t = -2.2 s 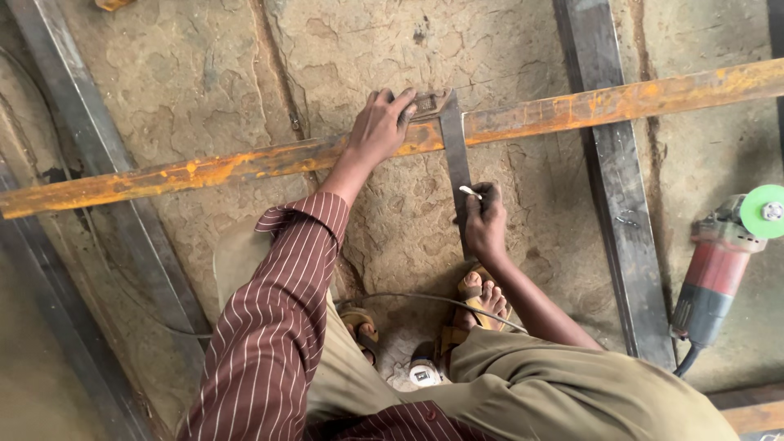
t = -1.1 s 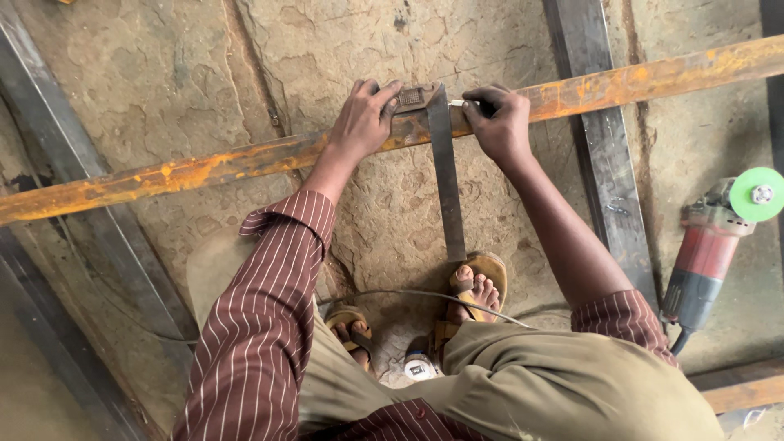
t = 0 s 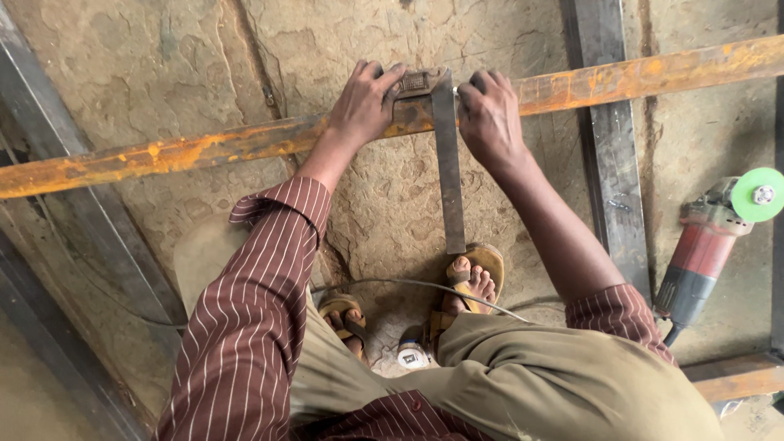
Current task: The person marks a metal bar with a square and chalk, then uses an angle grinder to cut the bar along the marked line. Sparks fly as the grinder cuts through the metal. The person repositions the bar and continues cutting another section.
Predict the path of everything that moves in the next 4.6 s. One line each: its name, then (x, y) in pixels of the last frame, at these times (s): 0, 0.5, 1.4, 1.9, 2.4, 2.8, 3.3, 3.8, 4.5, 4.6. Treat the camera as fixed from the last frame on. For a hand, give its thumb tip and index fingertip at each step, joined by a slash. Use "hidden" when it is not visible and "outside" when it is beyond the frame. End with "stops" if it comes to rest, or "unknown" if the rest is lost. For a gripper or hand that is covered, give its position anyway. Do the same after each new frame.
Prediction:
steel try square: (445, 130) (453, 126) (497, 90) (462, 125) (463, 161) (463, 175) (469, 192) (468, 197) (468, 183) (468, 179)
white chalk piece: (457, 91) (469, 88) (497, 149) (477, 184) (463, 229) (461, 251) (483, 180) (477, 180) (481, 175) (481, 174)
long rusty metal bar: (399, 116) (399, 116) (413, 98) (409, 149) (406, 146) (408, 162) (414, 175) (414, 181) (411, 166) (412, 163)
left hand: (392, 90)/(403, 67) (401, 84)/(412, 63) (371, 134)/(358, 76) (351, 175)/(360, 153) (436, 168)/(427, 90) (441, 172)/(433, 116) (418, 169)/(441, 131) (416, 177)/(440, 138) (423, 163)/(439, 120) (418, 159)/(440, 117)
right hand: (466, 97)/(464, 97) (484, 92)/(482, 85) (509, 152)/(506, 153) (498, 186)/(496, 184) (479, 222)/(475, 220) (486, 236)/(486, 230) (505, 162)/(506, 152) (500, 165)/(500, 157) (493, 191)/(489, 184) (506, 157)/(505, 150)

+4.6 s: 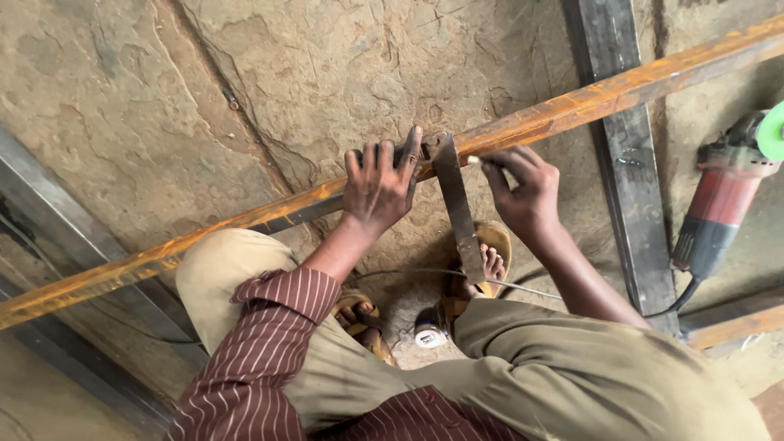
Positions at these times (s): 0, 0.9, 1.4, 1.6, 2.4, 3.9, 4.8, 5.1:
steel try square: (453, 185) (455, 165) (453, 163) (452, 160) (457, 140) hidden outside outside
white chalk piece: (473, 159) (466, 139) (465, 151) (470, 137) (471, 113) (552, 198) stops
long rusty metal bar: (398, 172) (398, 161) (399, 161) (400, 158) (401, 143) (398, 80) (389, 82) (389, 82)
red angle grinder with green disc: (725, 194) (725, 194) (725, 194) (725, 194) (725, 194) (765, 139) (736, 137) outside
left hand: (403, 168)/(417, 130) (395, 160)/(415, 121) (404, 158)/(416, 120) (402, 152)/(416, 114) (398, 147)/(417, 98) (341, 115)/(341, 80) (562, 234)/(602, 164) (500, 197)/(508, 127)
right hand: (487, 165)/(485, 159) (480, 144)/(479, 136) (477, 164)/(473, 157) (487, 147)/(484, 142) (487, 126)/(485, 118) (716, 168)/(741, 164) (661, 176)/(638, 138) outside/(759, 124)

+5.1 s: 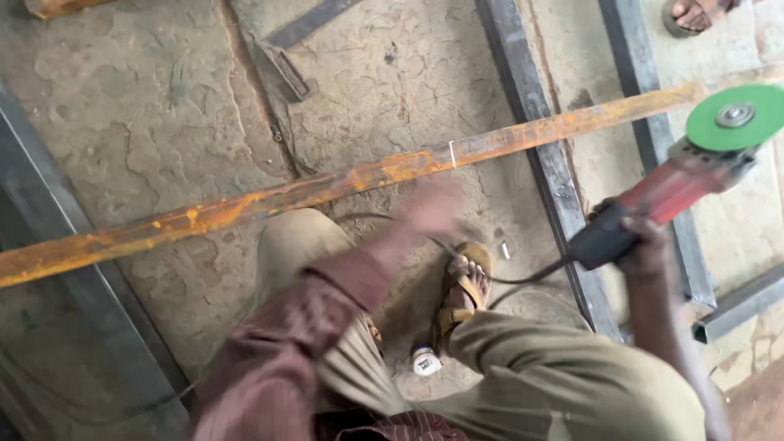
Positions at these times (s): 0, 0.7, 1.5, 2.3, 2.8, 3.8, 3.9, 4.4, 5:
long rusty metal bar: (398, 168) (431, 175) (432, 175) (434, 176) (430, 180) (419, 188) stops
red angle grinder with green disc: (668, 190) (548, 234) (537, 239) (540, 241) (534, 225) (504, 214) (503, 218) (510, 250) (517, 228)
left hand: (473, 246)/(472, 202) (395, 189)/(356, 202) (392, 191)/(351, 206) (397, 193)/(355, 206) (394, 198)/(352, 209) (375, 201)/(337, 204) (374, 201)/(336, 206) (379, 202)/(340, 210) (382, 198)/(344, 209)
right hand: (628, 222)/(607, 204) (562, 226)/(550, 238) (542, 232)/(533, 245) (546, 234)/(538, 249) (539, 225)/(532, 240) (508, 213)/(506, 227) (508, 220)/(506, 231) (515, 245)/(507, 254) (518, 228)/(512, 235)

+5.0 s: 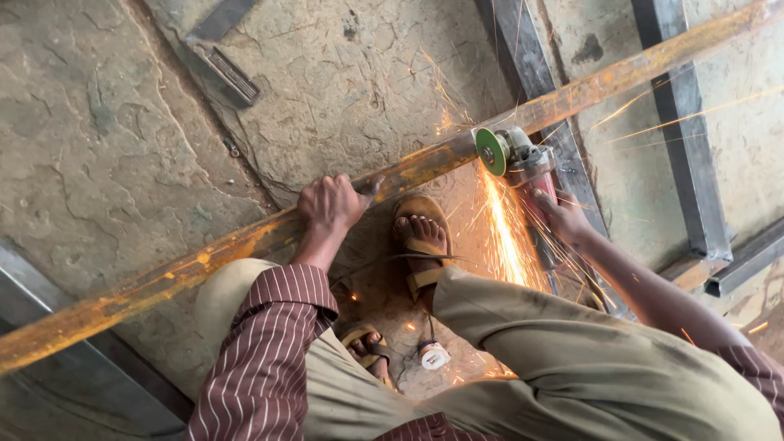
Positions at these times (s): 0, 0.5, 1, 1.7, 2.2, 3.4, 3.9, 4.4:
red angle grinder with green disc: (534, 192) (531, 190) (531, 186) (531, 171) (529, 169) (539, 203) (538, 195) (541, 193)
left hand: (384, 184)/(344, 200) (385, 181)/(344, 195) (383, 180)/(344, 199) (384, 181)/(345, 195) (380, 179)/(342, 196) (326, 195)/(341, 176) (335, 193)/(342, 189) (339, 198)/(340, 196)
right hand: (536, 194)/(529, 200) (534, 188)/(526, 194) (535, 184)/(529, 196) (533, 169)/(530, 187) (532, 170)/(529, 189) (543, 202)/(536, 211) stops

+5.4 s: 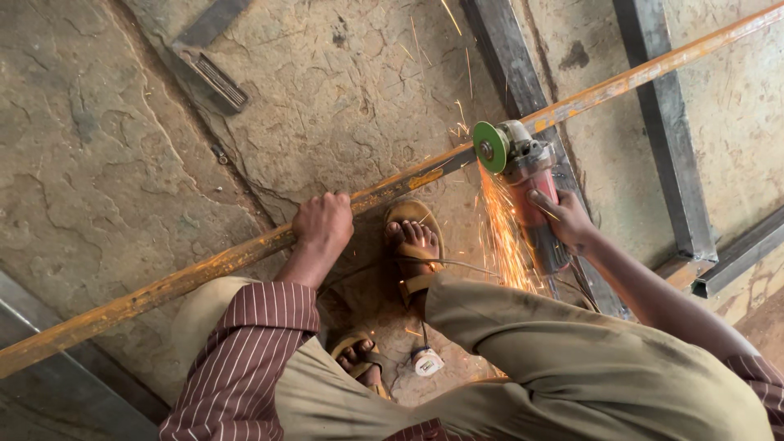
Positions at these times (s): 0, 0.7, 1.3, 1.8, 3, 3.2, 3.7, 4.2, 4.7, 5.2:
long rusty metal bar: (421, 174) (420, 171) (415, 159) (426, 175) (428, 167) (428, 168) (427, 174) (437, 152) (427, 161) (424, 162)
red angle grinder with green disc: (533, 192) (552, 217) (570, 203) (538, 197) (546, 197) (545, 196) (535, 173) (578, 191) (536, 208) (537, 208)
left hand: (335, 216)/(339, 212) (345, 223)/(329, 222) (323, 203)/(322, 188) (331, 212)/(334, 208) (337, 204)/(341, 197) (336, 202)/(339, 200) (338, 207)/(344, 189) (351, 223)/(336, 179) (369, 212)/(336, 171) (373, 208)/(335, 184)
right hand: (533, 196)/(532, 209) (562, 219)/(547, 225) (579, 204)/(557, 211) (543, 193)/(534, 207) (546, 199)/(542, 211) (546, 203)/(544, 216) (536, 174)/(536, 181) (568, 219)/(565, 213) (531, 227)/(533, 212) (531, 227)/(533, 210)

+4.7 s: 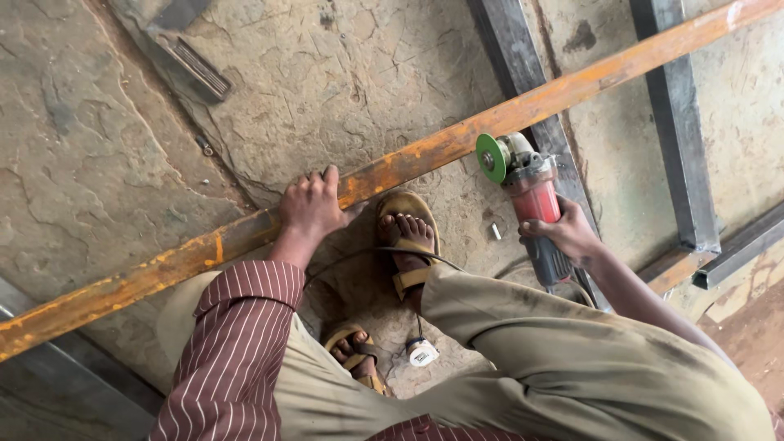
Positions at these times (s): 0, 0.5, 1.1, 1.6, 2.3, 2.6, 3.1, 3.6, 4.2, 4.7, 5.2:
long rusty metal bar: (423, 156) (420, 158) (421, 159) (424, 160) (423, 159) (420, 158) (421, 155) (419, 154) (422, 155) (420, 155) (404, 144)
red angle grinder with green disc: (534, 205) (534, 204) (534, 194) (542, 183) (538, 175) (542, 194) (538, 178) (544, 165) stops
left hand: (364, 208)/(329, 167) (367, 204)/(329, 180) (370, 205)/(333, 171) (376, 210)/(341, 179) (373, 207)/(339, 184) (377, 201)/(340, 179) (361, 200)/(337, 172) (372, 195)/(342, 169) (378, 201)/(342, 169) (378, 195)/(340, 180) (352, 184)/(336, 144)
right hand: (528, 225)/(531, 208) (528, 225)/(531, 206) (521, 219)/(528, 206) (528, 206)/(536, 193) (530, 200)/(535, 191) (530, 218)/(534, 205) (524, 200)/(531, 188) (534, 195)/(537, 185) (528, 192)/(535, 180) stops

